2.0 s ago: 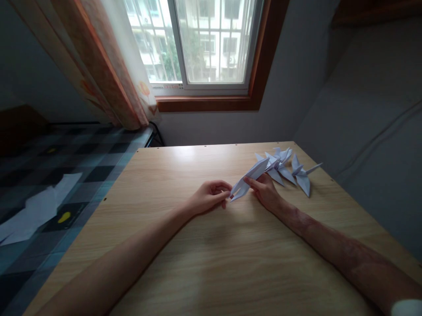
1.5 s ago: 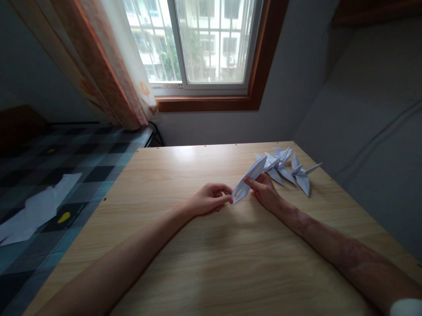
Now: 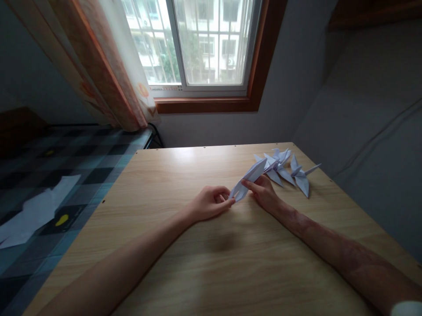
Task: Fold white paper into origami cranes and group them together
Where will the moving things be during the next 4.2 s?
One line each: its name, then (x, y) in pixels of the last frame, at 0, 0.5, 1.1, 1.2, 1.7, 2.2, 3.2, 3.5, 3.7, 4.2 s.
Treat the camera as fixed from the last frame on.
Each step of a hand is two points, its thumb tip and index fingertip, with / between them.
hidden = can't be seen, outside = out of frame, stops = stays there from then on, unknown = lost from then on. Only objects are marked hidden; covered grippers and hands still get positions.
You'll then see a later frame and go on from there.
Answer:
partly folded white paper crane: (247, 181) (249, 180) (253, 175) (253, 176) (240, 188) (236, 198) (227, 190) (227, 191) (226, 190) (226, 197)
left hand: (235, 203)/(232, 203) (232, 195)/(233, 200) (232, 202)/(235, 193) (231, 198)/(233, 190) (235, 197)/(234, 200) (236, 202)/(232, 206) (232, 190)/(229, 193) (232, 190)/(231, 195) (232, 188)/(230, 195) (233, 189)/(228, 201)
right hand: (242, 182)/(243, 183) (240, 181)/(241, 183) (248, 174)/(249, 178) (247, 175)/(247, 179) (237, 185)/(237, 191) (241, 181)/(243, 198) (233, 192)/(239, 203) (232, 193)/(237, 198) (231, 195)/(233, 195) (235, 191)/(240, 187)

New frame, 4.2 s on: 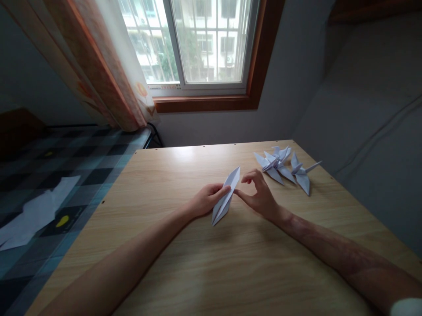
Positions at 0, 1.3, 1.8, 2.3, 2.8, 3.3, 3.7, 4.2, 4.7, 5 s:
partly folded white paper crane: (226, 196) (230, 196) (233, 195) (232, 196) (232, 189) stops
left hand: (233, 188)/(228, 200) (230, 202)/(229, 196) (228, 195)/(229, 196) (227, 196)/(231, 195) (226, 196)/(231, 194) (229, 197)/(229, 198) (225, 197)/(228, 200) (232, 198)/(231, 201) stops
right hand: (234, 189)/(240, 185) (239, 193)/(234, 193) (235, 194)/(237, 194) (237, 194)/(233, 186) (237, 195)/(240, 195) (238, 196)/(238, 198) (240, 196)/(240, 200) (239, 196)/(239, 201) (238, 196)/(241, 198) (240, 195)/(242, 198)

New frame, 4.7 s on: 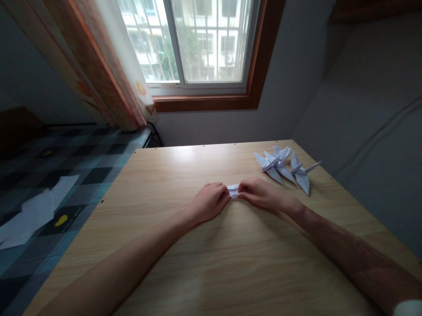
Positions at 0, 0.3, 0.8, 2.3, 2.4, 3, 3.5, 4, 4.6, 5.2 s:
right hand: (238, 196)/(241, 198) (239, 195)/(241, 198) (239, 195)/(240, 197) (239, 195)/(241, 195) (239, 195)/(241, 194) (242, 195)/(241, 190) (247, 196)/(243, 188) (246, 196)/(241, 189) (236, 187)/(234, 188) (235, 190)/(236, 190)

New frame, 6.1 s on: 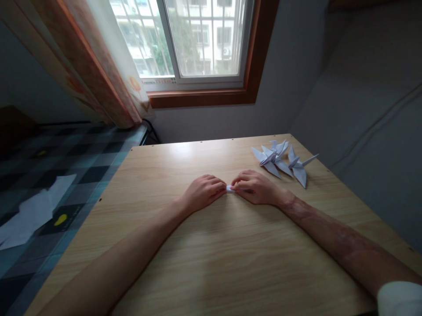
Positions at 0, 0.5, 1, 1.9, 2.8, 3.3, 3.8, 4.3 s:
partly folded white paper crane: (229, 188) (229, 187) (227, 187) (226, 187) (229, 192) (220, 197) stops
left hand: (226, 192)/(227, 191) (221, 186)/(225, 186) (224, 186)/(227, 182) (228, 182)/(225, 185) (227, 179)/(221, 182) (226, 178)/(221, 181) (227, 179)/(225, 172) (229, 179)/(233, 183)
right hand: (237, 192)/(233, 193) (236, 184)/(232, 183) (234, 189)/(235, 190) (229, 184)/(231, 182) (229, 183)/(231, 181) (226, 188)/(227, 191) (228, 186)/(234, 180) (227, 188)/(234, 181)

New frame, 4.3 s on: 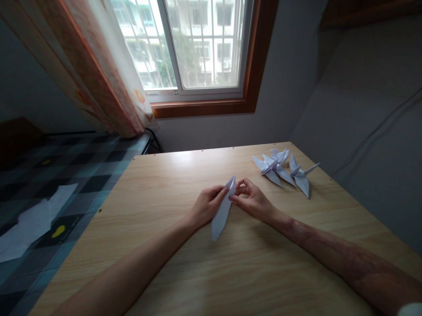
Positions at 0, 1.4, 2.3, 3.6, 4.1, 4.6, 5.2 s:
partly folded white paper crane: (223, 209) (228, 205) (230, 188) (225, 196) stops
left hand: (231, 189)/(235, 193) (230, 195)/(231, 194) (230, 195)/(231, 193) (223, 203)/(221, 200) (224, 204)/(223, 206) (225, 203)/(220, 206) (223, 199)/(213, 204)
right hand: (230, 198)/(236, 190) (232, 193)/(239, 191) (234, 188)/(244, 177) (232, 202)/(231, 199) (231, 202)/(232, 205) (230, 202)/(233, 205) (230, 199)/(235, 201)

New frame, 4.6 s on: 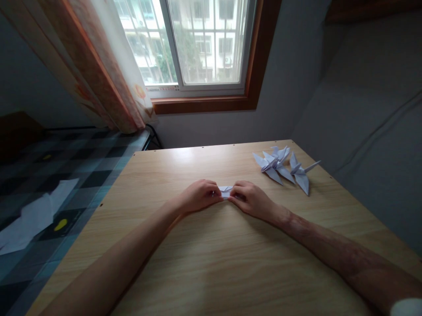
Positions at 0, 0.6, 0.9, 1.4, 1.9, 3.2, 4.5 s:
right hand: (229, 198)/(232, 201) (230, 195)/(234, 197) (230, 196)/(235, 197) (230, 196)/(234, 198) (231, 196)/(236, 198) (235, 196)/(235, 194) (240, 196)/(235, 197)

